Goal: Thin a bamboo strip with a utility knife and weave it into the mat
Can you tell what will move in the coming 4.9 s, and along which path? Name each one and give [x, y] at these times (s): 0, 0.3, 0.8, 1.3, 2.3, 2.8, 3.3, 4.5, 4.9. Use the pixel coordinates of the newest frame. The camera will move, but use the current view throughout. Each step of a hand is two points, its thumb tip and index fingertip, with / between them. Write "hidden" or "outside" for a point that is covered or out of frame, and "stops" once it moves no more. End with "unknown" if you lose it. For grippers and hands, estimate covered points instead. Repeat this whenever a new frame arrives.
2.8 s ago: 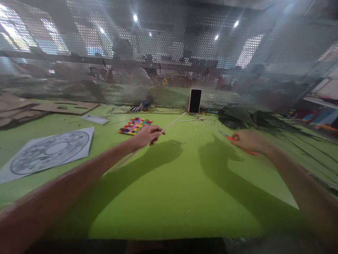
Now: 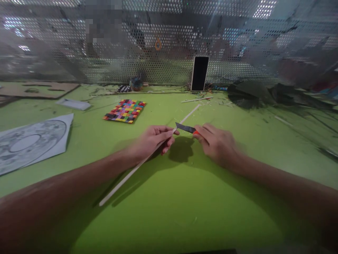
orange utility knife: [195, 132] [203, 125] [194, 133] [194, 134] [194, 133] [195, 133] [199, 130] stops
right hand: [195, 135]/[193, 129] [203, 129]/[200, 126] [194, 137]/[192, 130] [195, 136]/[192, 131] [195, 136]/[191, 132] [196, 135]/[194, 130] [203, 129]/[200, 128] [201, 130]/[198, 128] [201, 131]/[197, 129]

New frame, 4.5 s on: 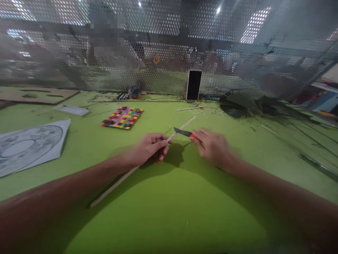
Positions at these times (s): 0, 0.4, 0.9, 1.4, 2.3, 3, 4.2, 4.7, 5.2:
orange utility knife: [192, 135] [191, 137] [199, 128] [191, 137] [193, 136] [192, 136] [194, 134] [191, 137] [197, 132]
left hand: [169, 142]/[170, 146] [168, 142]/[170, 146] [169, 143]/[170, 147] [170, 144]/[171, 146] [170, 144]/[171, 147] [170, 145]/[171, 148] [172, 143]/[174, 139] stops
right hand: [194, 136]/[191, 135] [193, 138]/[190, 136] [200, 132]/[197, 131] [192, 140]/[189, 136] [194, 140]/[191, 137] [193, 138]/[191, 137] [193, 138]/[190, 133] [193, 138]/[191, 133] [196, 136]/[193, 133]

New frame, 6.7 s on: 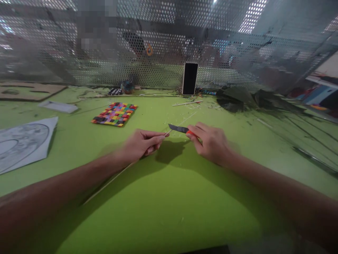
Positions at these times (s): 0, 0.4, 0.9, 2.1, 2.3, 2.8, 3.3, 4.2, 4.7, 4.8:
long thin bamboo strip: [144, 154] [142, 156] [144, 155] [143, 159] [143, 160] [143, 160] [144, 159] [141, 161] stops
orange utility knife: [188, 131] [193, 126] [190, 130] [192, 128] [197, 123] [190, 132] [193, 129] [194, 128] [195, 127] [196, 126]
left hand: [168, 138]/[169, 136] [168, 138]/[169, 139] [167, 139]/[169, 138] [167, 141]/[167, 143] [167, 141]/[167, 146] [166, 143]/[168, 143] [167, 142]/[167, 143] [165, 142]/[167, 141] [165, 142]/[167, 144] [165, 142]/[166, 145]
right hand: [189, 134]/[186, 130] [194, 129]/[191, 127] [190, 134]/[187, 130] [193, 132]/[190, 129] [197, 127]/[195, 126] [195, 131]/[191, 129] [193, 132]/[190, 128] [195, 130]/[192, 128] [196, 130]/[193, 128] [198, 127]/[195, 126]

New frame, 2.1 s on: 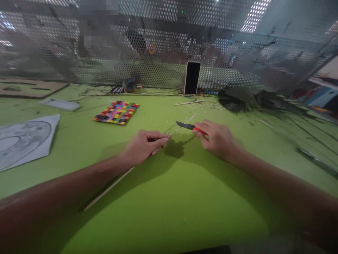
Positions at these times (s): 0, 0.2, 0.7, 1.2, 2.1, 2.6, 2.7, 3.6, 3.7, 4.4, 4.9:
orange utility knife: [194, 128] [199, 123] [192, 131] [194, 129] [195, 128] [196, 127] [198, 126] [199, 124] [199, 124] [198, 124] [202, 122]
right hand: [195, 132]/[191, 128] [199, 127]/[196, 126] [197, 131]/[193, 129] [195, 132]/[191, 128] [197, 130]/[194, 128] [198, 130]/[194, 128] [200, 127]/[197, 126] [200, 126]/[197, 126] [201, 126]/[197, 126] stops

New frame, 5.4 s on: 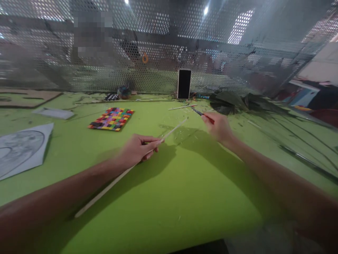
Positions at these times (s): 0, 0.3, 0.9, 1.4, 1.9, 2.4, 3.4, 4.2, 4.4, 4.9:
long thin bamboo strip: [137, 162] [139, 155] [142, 153] [139, 154] [136, 154] [139, 153] [128, 167] [124, 166] [122, 167] [120, 168]
orange utility knife: [203, 116] [183, 132] [188, 128] [193, 125] [195, 123] [208, 118] [179, 138] [180, 136] [182, 135] [186, 131]
left hand: [163, 143]/[159, 151] [163, 142]/[165, 145] [160, 140]/[165, 141] [159, 139]/[164, 141] [156, 139]/[162, 140] [158, 140]/[163, 141] [161, 140]/[160, 143] [159, 141]/[160, 144] stops
right hand: [200, 117]/[198, 123] [184, 134]/[180, 130] [189, 131]/[186, 126] [193, 127]/[190, 123] [196, 125]/[193, 123] [204, 119]/[202, 119] [180, 140]/[177, 134] [181, 139]/[177, 134] [182, 138]/[179, 134] [187, 134]/[183, 132]

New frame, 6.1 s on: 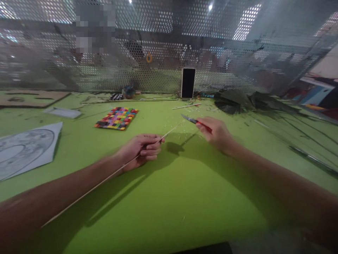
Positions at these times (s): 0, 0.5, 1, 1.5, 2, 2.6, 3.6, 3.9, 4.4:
orange utility knife: [197, 123] [189, 132] [193, 129] [203, 121] [185, 134] [187, 133] [191, 129] [186, 134] [189, 131]
right hand: [196, 126]/[192, 126] [190, 134]/[186, 130] [195, 131]/[191, 128] [201, 123]/[200, 125] [187, 136]/[183, 133] [188, 135]/[184, 131] [192, 131]/[187, 130] [186, 138]/[183, 132] [189, 134]/[186, 132]

